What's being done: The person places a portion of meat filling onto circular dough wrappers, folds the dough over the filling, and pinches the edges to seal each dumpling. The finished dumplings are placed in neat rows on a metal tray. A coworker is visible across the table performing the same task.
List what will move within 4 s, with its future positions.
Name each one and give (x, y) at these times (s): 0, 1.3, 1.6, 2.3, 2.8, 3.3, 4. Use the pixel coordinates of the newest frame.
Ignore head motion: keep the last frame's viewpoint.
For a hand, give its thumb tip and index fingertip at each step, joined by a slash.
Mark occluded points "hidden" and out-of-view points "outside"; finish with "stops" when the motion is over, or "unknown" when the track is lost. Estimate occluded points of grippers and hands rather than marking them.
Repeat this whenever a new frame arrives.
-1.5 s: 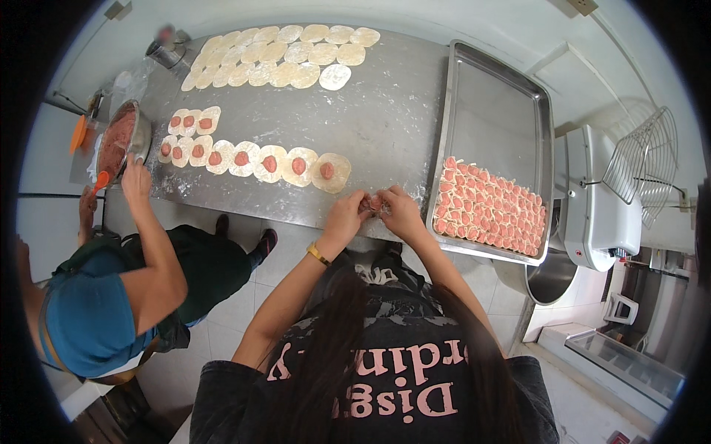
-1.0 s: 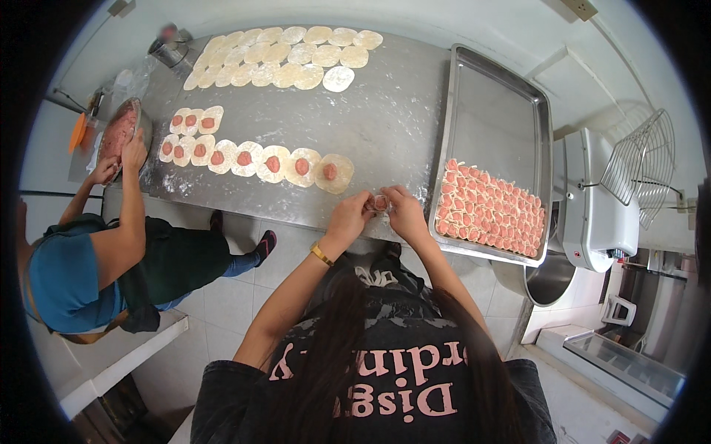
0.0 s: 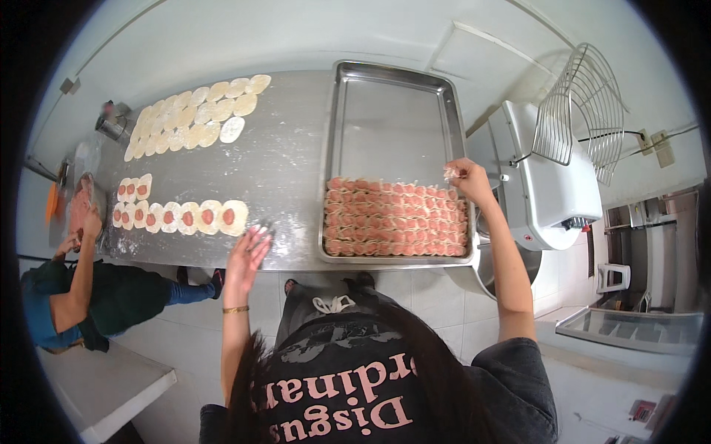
folded open-top meat dumpling: (452, 173) (445, 184) (446, 184) (454, 190) (449, 191) (451, 190) (459, 195)
left hand: (248, 234)/(257, 229) (274, 278)/(275, 270) (276, 278)/(276, 269) (279, 283)/(277, 273) (269, 278)/(266, 269) (268, 279)/(264, 270) (250, 277)/(249, 270)
right hand: (449, 181)/(445, 167) (449, 188)/(443, 182) (449, 188)/(445, 182) (458, 189)/(454, 187) (449, 196)/(444, 190) (447, 190)/(437, 184) (453, 176)/(434, 161)

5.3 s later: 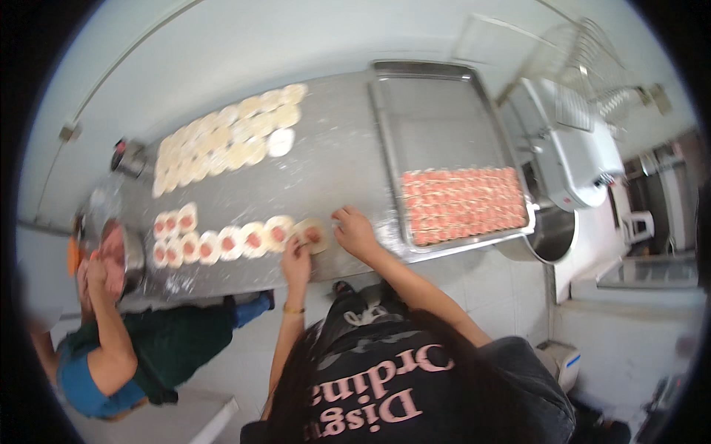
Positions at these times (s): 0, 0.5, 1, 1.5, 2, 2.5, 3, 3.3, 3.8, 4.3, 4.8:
dumpling wrapper with meat filling: (311, 235) (306, 237) (306, 237) (307, 237) (308, 238) (314, 233) (324, 228) (338, 238) stops
left hand: (305, 246)/(298, 235) (297, 252)/(295, 244) (296, 251)/(296, 247) (295, 247)/(295, 249) (303, 249)/(297, 242) (313, 240)/(308, 230) (317, 239)/(309, 230) (330, 245)/(327, 240) (343, 246)/(333, 240) stops
right hand: (343, 225)/(338, 213) (510, 172)/(499, 161) (509, 179)/(501, 173) (469, 166)/(458, 152) (325, 235)/(322, 228) (325, 232)/(321, 225) (339, 229)/(335, 222) (349, 238)/(340, 226) stops

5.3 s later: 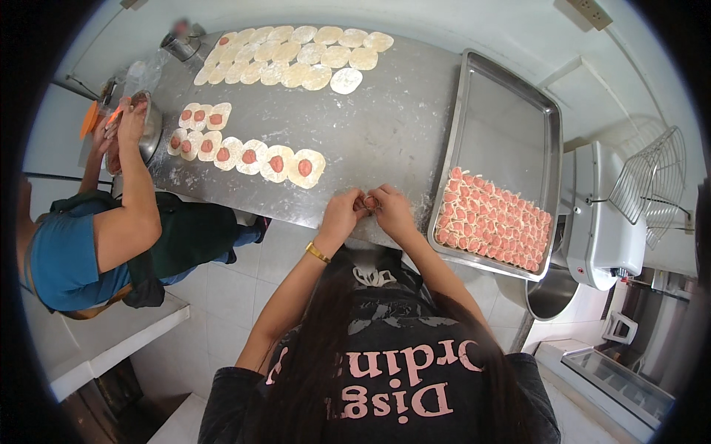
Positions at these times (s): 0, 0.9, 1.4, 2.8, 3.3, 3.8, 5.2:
dumpling wrapper with meat filling: (369, 202) (363, 199) (454, 151) (458, 163) stops
dumpling wrapper with meat filling: (218, 118) (218, 118) (218, 118) (218, 118) (218, 120) (298, 118) (380, 176)
left hand: (367, 210)/(363, 201) (364, 207)/(361, 196) (374, 200)/(367, 179) (272, 198)/(269, 189) (228, 216)/(226, 208) (288, 123)/(305, 128) (372, 180)/(373, 178)
right hand: (379, 206)/(371, 196) (376, 204)/(369, 196) (450, 157)/(450, 142) (349, 104)/(345, 97) (239, 116)/(244, 113) (334, 121)/(333, 118) (388, 193)/(394, 180)

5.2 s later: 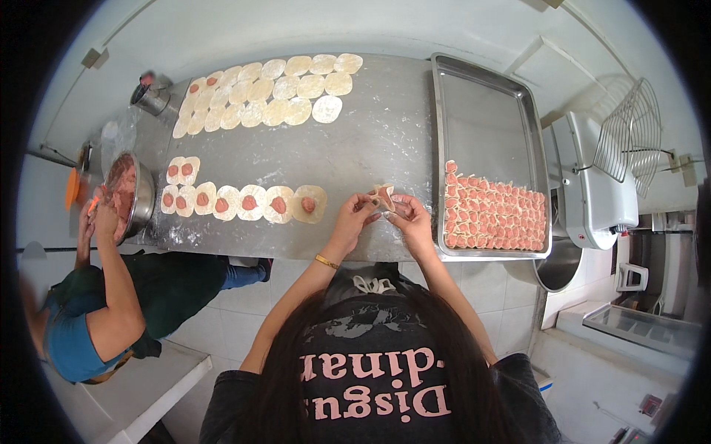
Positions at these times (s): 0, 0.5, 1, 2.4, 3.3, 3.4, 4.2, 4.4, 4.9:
dumpling wrapper with meat filling: (384, 199) (382, 209) (379, 218) (384, 212) (389, 212) (389, 212) (460, 164) stops
left hand: (374, 202)/(374, 200) (373, 214)/(369, 209) (379, 225)/(373, 212) (381, 221)/(379, 210) (382, 218)/(379, 204) (381, 218)/(378, 205) (344, 236)/(342, 224) (343, 240)/(341, 228) (334, 245)/(333, 233)
right hand: (391, 211)/(394, 198) (392, 215)/(393, 201) (392, 220)/(387, 205) (395, 216)/(388, 201) (396, 215)/(393, 199) (398, 216)/(394, 200) (461, 168)/(455, 156) (463, 174)/(456, 165) (465, 171)/(450, 159)

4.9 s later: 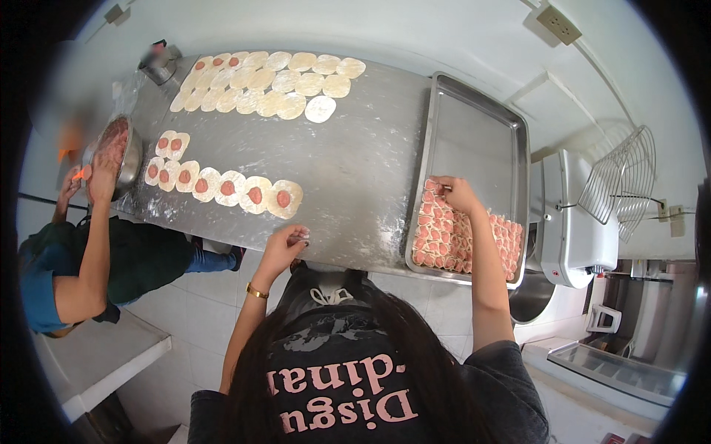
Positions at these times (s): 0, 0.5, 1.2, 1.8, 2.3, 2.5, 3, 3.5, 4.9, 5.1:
dumpling wrapper with meat filling: (178, 144) (178, 144) (191, 146) (351, 169) (357, 172) stops
dumpling wrapper with meat filling: (164, 143) (164, 143) (163, 144) (174, 146) (199, 129) (288, 164) (355, 221) (357, 224) (357, 223) (360, 230)
left hand: (303, 243)/(304, 232) (249, 239)/(247, 229) (161, 160)/(162, 157) (164, 148)/(164, 149) (187, 131)/(196, 126) (270, 160)/(282, 155) (338, 224)/(345, 215) (350, 223)/(350, 217) (346, 224)/(347, 219) (346, 231)/(345, 227)
right hand: (445, 192)/(433, 177) (367, 145)/(355, 131) (208, 141)/(209, 137) (371, 172)/(365, 167) (378, 196)/(379, 189) (343, 195)/(336, 189) (367, 227)/(365, 218) (364, 229)/(364, 220) (367, 234)/(369, 218) (364, 240)/(368, 224)

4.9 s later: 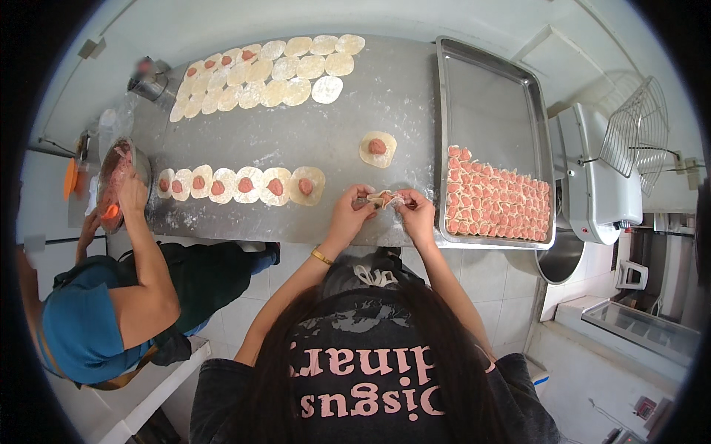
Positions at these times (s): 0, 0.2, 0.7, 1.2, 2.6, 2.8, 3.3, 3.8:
left hand: (373, 202)/(373, 197) (374, 209)/(373, 205) (386, 216)/(380, 203) (388, 220)/(385, 206) (387, 213)/(383, 200) stops

